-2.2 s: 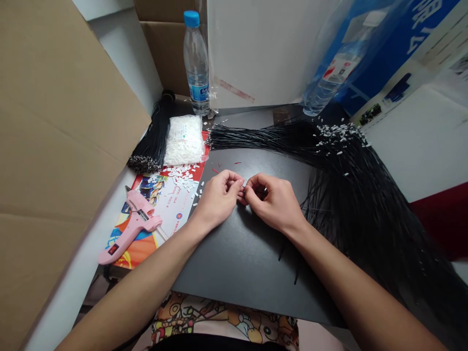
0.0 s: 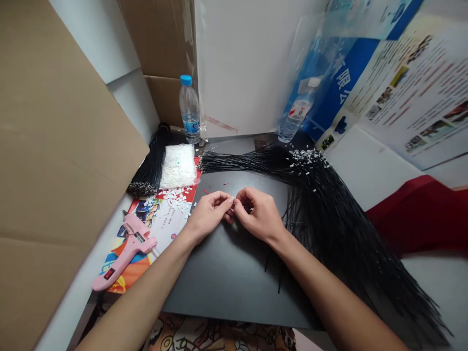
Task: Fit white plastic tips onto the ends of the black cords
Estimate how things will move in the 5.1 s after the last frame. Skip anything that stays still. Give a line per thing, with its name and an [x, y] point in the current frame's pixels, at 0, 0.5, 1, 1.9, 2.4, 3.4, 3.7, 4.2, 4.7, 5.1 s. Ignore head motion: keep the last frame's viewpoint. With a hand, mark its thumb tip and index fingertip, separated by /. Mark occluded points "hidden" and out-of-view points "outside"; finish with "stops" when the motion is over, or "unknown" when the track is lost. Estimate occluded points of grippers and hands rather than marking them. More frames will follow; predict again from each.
black cord: [285, 223] [345, 195] hidden hidden hidden hidden hidden hidden hidden hidden
black cord: hidden hidden hidden [247, 162] [277, 160] [281, 215] stops
white plastic tip: hidden hidden hidden [213, 196] [213, 191] [221, 194] [219, 196] [225, 200] stops
left hand: [237, 201]/[234, 204] [188, 186]/[195, 184] [193, 202]/[193, 206] [208, 199]/[211, 201] [210, 194]/[214, 191] [220, 195]/[219, 193] [221, 195]/[217, 195] [228, 201]/[225, 199] stops
right hand: [237, 201]/[238, 206] [316, 137]/[329, 138] [225, 170]/[222, 171] [209, 162]/[208, 166] [227, 117]/[221, 114] [236, 198]/[227, 197] [232, 199]/[225, 199] [231, 202]/[227, 205] stops

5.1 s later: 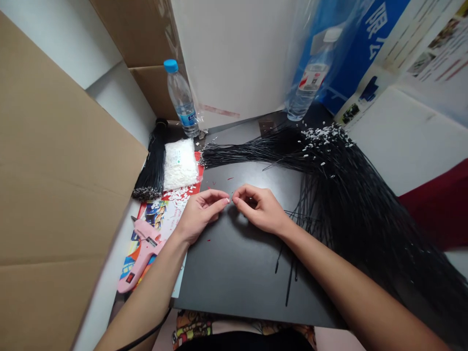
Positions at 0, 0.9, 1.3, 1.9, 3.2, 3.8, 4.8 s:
right hand: [234, 201]/[234, 204] [232, 206]/[235, 208] [232, 207]/[235, 209] stops

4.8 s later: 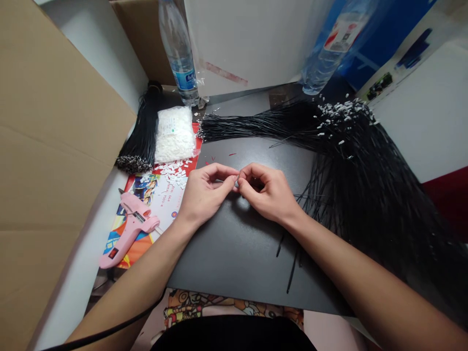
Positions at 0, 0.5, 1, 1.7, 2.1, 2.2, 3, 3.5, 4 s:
black cord: [300, 197] [299, 196] [298, 196] [300, 199] [303, 197] [303, 197] [309, 198] [306, 199] [388, 175]
white plastic tip: [237, 181] [237, 178] [238, 179] [237, 178] [238, 176] [237, 176] [240, 177] [237, 179] [306, 107]
left hand: [240, 178]/[238, 176] [242, 177]/[238, 175] [243, 178]/[238, 184] [243, 178]/[238, 181] [241, 175]/[237, 179] [240, 175]/[237, 179] [241, 176]/[240, 175] [240, 173]/[237, 180] [202, 155]/[207, 151]
right hand: [238, 182]/[239, 188] [240, 181]/[240, 186] [240, 182]/[241, 188] [239, 181]/[239, 185] [242, 180]/[242, 184] [241, 181]/[240, 184] [243, 176]/[242, 179] [241, 181]/[241, 184] [312, 116]/[308, 116]

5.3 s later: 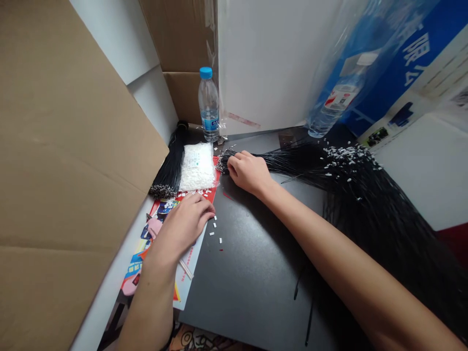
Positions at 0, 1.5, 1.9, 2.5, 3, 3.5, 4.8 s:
black cord: [276, 166] [324, 151] [341, 231] [332, 239] [331, 241] stops
white plastic tip: hidden [256, 197] [261, 205] [263, 206] [264, 209] [264, 210] [265, 214]
left hand: [213, 210]/[214, 216] [264, 200]/[256, 189] [267, 206]/[259, 202] [267, 203]/[260, 201] [268, 209]/[262, 206] [270, 211]/[265, 208] [272, 216]/[266, 212]

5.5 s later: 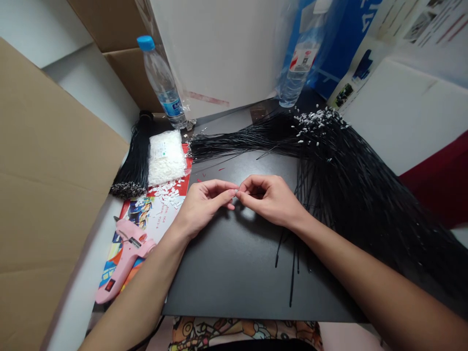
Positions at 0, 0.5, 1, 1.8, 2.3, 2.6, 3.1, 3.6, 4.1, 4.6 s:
black cord: [301, 205] [299, 205] [299, 207] [298, 208] [377, 158] hidden hidden hidden hidden hidden
black cord: hidden hidden hidden hidden hidden hidden [203, 74] [322, 113] [299, 205] [289, 212]
white plastic tip: hidden hidden hidden hidden hidden hidden hidden hidden [204, 190] [213, 182]
left hand: [242, 192]/[238, 189] [240, 188]/[236, 188] [242, 190]/[238, 187] [243, 191]/[240, 190] [180, 194]/[185, 189] [185, 201]/[190, 202] [189, 200]/[196, 207] [192, 206]/[199, 210] [204, 190]/[210, 192] [218, 180]/[212, 180]
right hand: [236, 196]/[239, 200] [234, 195]/[235, 197] [239, 194]/[239, 199] [238, 194]/[238, 199] [338, 97]/[342, 96] [223, 153]/[219, 152] outside/[185, 27] outside/[240, 52] [234, 182]/[225, 181] [228, 182]/[220, 188]

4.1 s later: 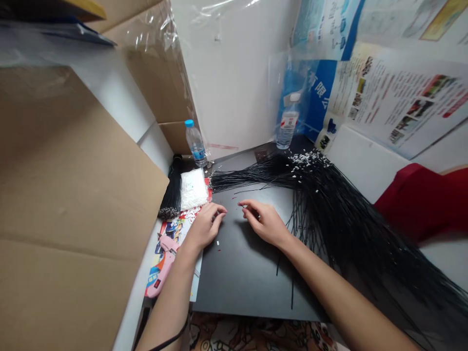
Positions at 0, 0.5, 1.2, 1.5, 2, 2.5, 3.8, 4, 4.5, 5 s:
black cord: [289, 225] [284, 231] [282, 229] [281, 225] [280, 223] [270, 207] [270, 224] [270, 225] [268, 226] [266, 226]
white plastic tip: [223, 214] [230, 208] [235, 213] [231, 214] [230, 213] [230, 212] [232, 209] [232, 210] stops
left hand: [223, 213]/[227, 216] [233, 207]/[228, 206] [240, 214]/[234, 214] [235, 214]/[230, 214] stops
right hand: [243, 209]/[238, 208] [239, 208]/[234, 213] [237, 212]/[237, 215] [238, 209]/[235, 215] [237, 209]/[236, 207] [237, 197]/[237, 196] [241, 210]/[231, 209] [240, 211]/[230, 209] stops

